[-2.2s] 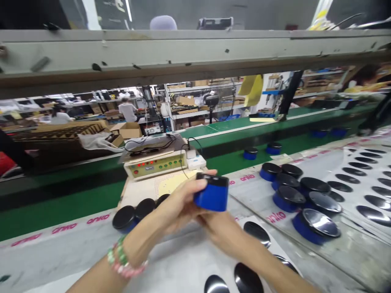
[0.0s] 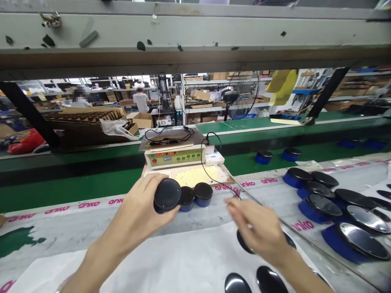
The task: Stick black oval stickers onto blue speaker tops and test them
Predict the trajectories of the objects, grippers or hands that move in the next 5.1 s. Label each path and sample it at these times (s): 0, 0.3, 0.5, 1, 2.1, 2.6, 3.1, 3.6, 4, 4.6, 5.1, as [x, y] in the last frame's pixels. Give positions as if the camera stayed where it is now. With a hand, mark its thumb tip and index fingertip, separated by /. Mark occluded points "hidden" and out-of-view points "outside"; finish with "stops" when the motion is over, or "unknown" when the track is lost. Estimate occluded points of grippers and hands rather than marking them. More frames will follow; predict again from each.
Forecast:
blue speaker with black top: [167, 196] [203, 211] [202, 214] [202, 214] [202, 214] [202, 214] [202, 214] [202, 214] [196, 215] [223, 221] [223, 221]
blue speaker with black top: [264, 156] [264, 156] [264, 156] [276, 155] [168, 220] [182, 207] [174, 218] [179, 231] [177, 237] stops
black test cable with plug: [215, 180] [229, 177] [241, 198] [238, 196] [201, 179] [197, 175] [207, 181] [245, 183] stops
left hand: [178, 207]/[177, 185] [206, 227]/[206, 195] [242, 172]/[239, 154] [283, 147]/[278, 145] [194, 235]/[171, 192] [189, 227]/[206, 229] [186, 233]/[194, 203] [185, 258]/[183, 213] [183, 206]/[189, 187] [191, 202]/[188, 168] [181, 204]/[185, 173]
right hand: [231, 208]/[222, 204] [255, 195]/[247, 192] [217, 243]/[225, 247] [211, 220]/[215, 223] [205, 217]/[195, 212] [207, 221]/[194, 220] [198, 235]/[195, 233] [259, 180]/[260, 171] [199, 224]/[188, 202] [204, 210]/[201, 176] [184, 201]/[179, 180]

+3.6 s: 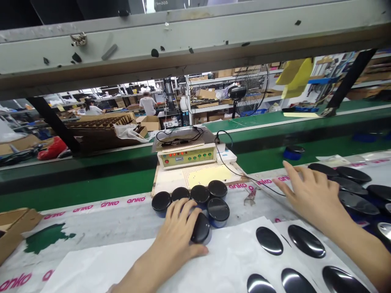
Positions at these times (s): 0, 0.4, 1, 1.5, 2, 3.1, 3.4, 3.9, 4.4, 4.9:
blue speaker with black top: [161, 203] [161, 203] [161, 203] [161, 203] [161, 203] [161, 203] [161, 203] [161, 203] [203, 202] [207, 209]
blue speaker with black top: [180, 195] [180, 195] [180, 195] [180, 195] [180, 195] [210, 187] [219, 194] [124, 244] stops
blue speaker with black top: [200, 195] [200, 197] [205, 190] [202, 195] [108, 211] [105, 225] stops
blue speaker with black top: [218, 190] [218, 190] [218, 190] [216, 191] [215, 191] hidden hidden [239, 190] stops
blue speaker with black top: [218, 212] [212, 214] [246, 213] stops
blue speaker with black top: [200, 228] [202, 232] [202, 232] [202, 232] [202, 232] [202, 232] [202, 232] [198, 214] [218, 195] [218, 195]
blue speaker with black top: [294, 151] [294, 151] [294, 151] [294, 151] [294, 151] [294, 151] [294, 151] [294, 151] [294, 151] [270, 159]
left hand: [204, 256]/[199, 212] [199, 205]/[203, 187] [208, 200]/[203, 167] [198, 203]/[202, 172] [116, 207]/[109, 201] [216, 195]/[212, 165] [222, 201]/[227, 177] [127, 240]/[125, 217] [201, 211]/[207, 188] [205, 230]/[206, 199]
right hand: [278, 178]/[278, 169] [216, 223]/[203, 201] [222, 208]/[217, 174] [202, 199]/[196, 179] [213, 199]/[206, 182] [214, 183]/[207, 170] [218, 181]/[216, 173] [200, 226]/[187, 209] [230, 177]/[224, 163] [257, 149]/[259, 145]

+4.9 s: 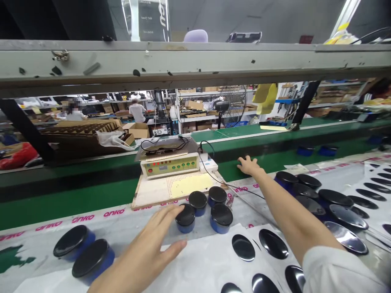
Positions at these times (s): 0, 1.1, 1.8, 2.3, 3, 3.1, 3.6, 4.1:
blue speaker with black top: [247, 167] [143, 233] [146, 205] [163, 200] [165, 200] [169, 207] [164, 221] hidden
blue speaker with black top: [286, 180] [286, 180] [286, 180] [286, 180] [286, 180] [286, 180] [282, 182] [198, 208]
black test cable with plug: [235, 186] [227, 187] [199, 177] [187, 176] [193, 178] [199, 180] [243, 181] [189, 168]
left hand: [180, 239]/[184, 207] [158, 189]/[189, 196] [173, 198]/[167, 182] [179, 221]/[190, 209] [172, 216]/[180, 216] [172, 219]/[173, 187] [164, 229]/[172, 204] [191, 222]/[192, 183]
right hand: [235, 158]/[237, 154] [248, 177]/[249, 174] [202, 207]/[187, 202] [190, 206]/[185, 212] [195, 205]/[188, 206] [186, 216]/[188, 218] [269, 160]/[275, 158] [208, 216]/[212, 185]

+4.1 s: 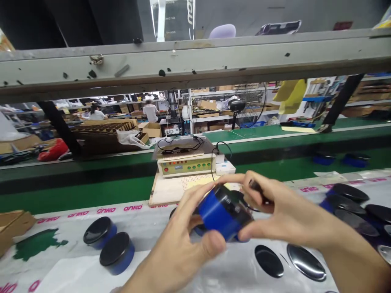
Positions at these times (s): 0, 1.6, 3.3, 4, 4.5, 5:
blue speaker with black top: [224, 212] [192, 194] [223, 246] stops
blue speaker with black top: [343, 204] [343, 204] [312, 177] [192, 206] [195, 209] [192, 197]
black test cable with plug: [213, 169] [207, 171] [276, 194] [213, 179] [223, 176] [206, 171]
left hand: [225, 228]/[219, 186] [191, 211]/[207, 206] [226, 232]/[225, 205] [191, 198]/[199, 185] [196, 212]/[185, 181] [191, 213]/[211, 218]
right hand: [237, 223]/[240, 190] [210, 199]/[204, 204] [287, 169]/[295, 163] [225, 203]/[225, 217] [224, 205]/[225, 215] [212, 200]/[209, 207]

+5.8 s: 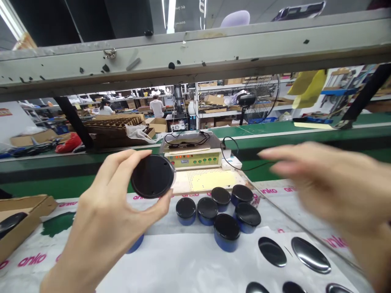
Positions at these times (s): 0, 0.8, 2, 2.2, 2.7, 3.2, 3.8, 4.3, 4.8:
blue speaker with black top: [207, 211] [211, 207] hidden hidden hidden hidden hidden [183, 216] [215, 193]
blue speaker with black top: [247, 217] [257, 219] [266, 226] stops
blue speaker with black top: [221, 199] [221, 199] [227, 194] [238, 188] [238, 198] [236, 201] [157, 203] [136, 208] [136, 208]
blue speaker with black top: [186, 211] [186, 211] [186, 211] [186, 211] [186, 211] hidden hidden hidden [197, 206]
blue speaker with black top: [153, 177] [205, 239] stops
black test cable with plug: [243, 169] [269, 193] stops
left hand: [172, 189]/[164, 157] [216, 218]/[215, 199] [235, 197]/[227, 178] [244, 181]/[228, 165] [243, 215]/[241, 169] [249, 231]/[220, 172] [147, 170]/[141, 146] [149, 175]/[154, 166] [199, 220]/[208, 194]
right hand: [269, 160]/[257, 156] [253, 226]/[240, 214] [240, 198]/[226, 176] [234, 206]/[225, 165] [246, 193]/[234, 173] [231, 176]/[215, 181] [152, 207]/[147, 202] [146, 210]/[146, 201] [217, 195]/[207, 188]

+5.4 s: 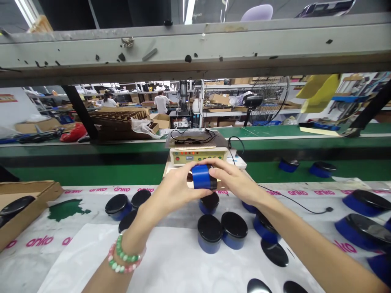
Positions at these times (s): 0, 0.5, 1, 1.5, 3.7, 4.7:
blue speaker with black top: [203, 177] [188, 194] [155, 216] [153, 219] [208, 292] outside
blue speaker with black top: [266, 227] [266, 227] [266, 227] [272, 228] [249, 218] [249, 218]
blue speaker with black top: [234, 230] [234, 230] [232, 200] [234, 198] stops
blue speaker with black top: [210, 233] [210, 233] [210, 233] [217, 223] [225, 215] [225, 215]
black oval sticker: [259, 286] [259, 286] [259, 286] [259, 286] [250, 273] [209, 291]
left hand: [212, 190]/[206, 163] [185, 206]/[190, 185] [157, 235]/[160, 204] [227, 251]/[222, 203] outside/[203, 256] outside/[199, 261]
right hand: [208, 170]/[198, 163] [193, 208]/[189, 179] [234, 210]/[223, 191] [265, 249]/[253, 221] [257, 268]/[262, 280] [216, 273]/outside

